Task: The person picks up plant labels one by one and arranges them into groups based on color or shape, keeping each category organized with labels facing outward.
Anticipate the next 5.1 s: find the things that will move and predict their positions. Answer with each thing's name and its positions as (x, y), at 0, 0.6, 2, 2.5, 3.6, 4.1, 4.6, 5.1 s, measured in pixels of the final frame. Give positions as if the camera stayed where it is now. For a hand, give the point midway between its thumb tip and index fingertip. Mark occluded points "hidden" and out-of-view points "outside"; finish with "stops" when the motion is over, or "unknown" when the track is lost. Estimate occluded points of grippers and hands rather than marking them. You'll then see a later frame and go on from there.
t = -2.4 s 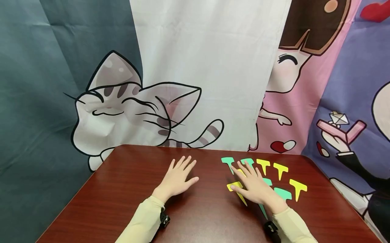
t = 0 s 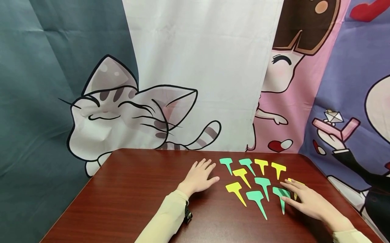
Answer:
right hand: (282, 193) (295, 198) (308, 209) stops

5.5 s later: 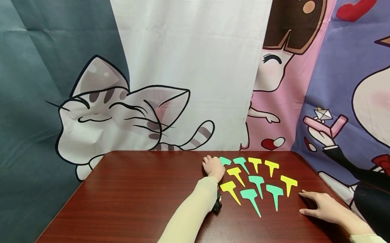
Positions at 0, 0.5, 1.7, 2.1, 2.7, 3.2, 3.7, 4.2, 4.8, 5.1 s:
green T-shaped plant label: (224, 162) (225, 162) (225, 163) (222, 162) (214, 162) (201, 162) (190, 162) (177, 163) (165, 167) (160, 167)
left hand: (219, 166) (218, 166) (218, 169) (217, 171) (207, 172) (194, 171) (183, 172) (169, 174) (155, 176) (150, 178)

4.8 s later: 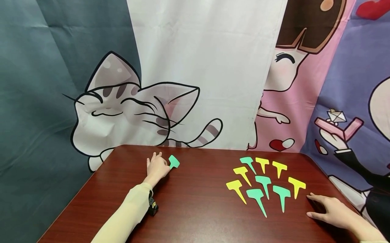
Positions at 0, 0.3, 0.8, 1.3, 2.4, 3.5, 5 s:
green T-shaped plant label: (173, 163) (168, 163) (159, 164) (154, 165) (149, 168) stops
left hand: (163, 171) (158, 173) (149, 174) (144, 174) (141, 177) (142, 177) (146, 172)

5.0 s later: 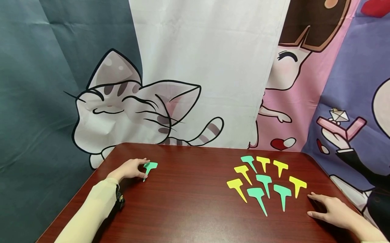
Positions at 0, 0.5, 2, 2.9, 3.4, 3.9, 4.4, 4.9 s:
right hand: (310, 207) (309, 207) (309, 207) (301, 203) (295, 203) (287, 203) stops

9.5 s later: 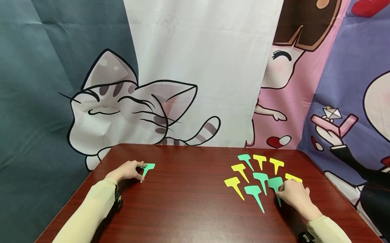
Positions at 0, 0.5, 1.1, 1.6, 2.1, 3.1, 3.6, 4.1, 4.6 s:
green T-shaped plant label: (276, 186) (272, 183) (257, 178) (242, 175) (222, 173) (190, 170) (181, 169) (175, 170) (170, 170)
right hand: (283, 197) (276, 194) (260, 188) (246, 185) (226, 183) (194, 178) (185, 177) (177, 178) (172, 177)

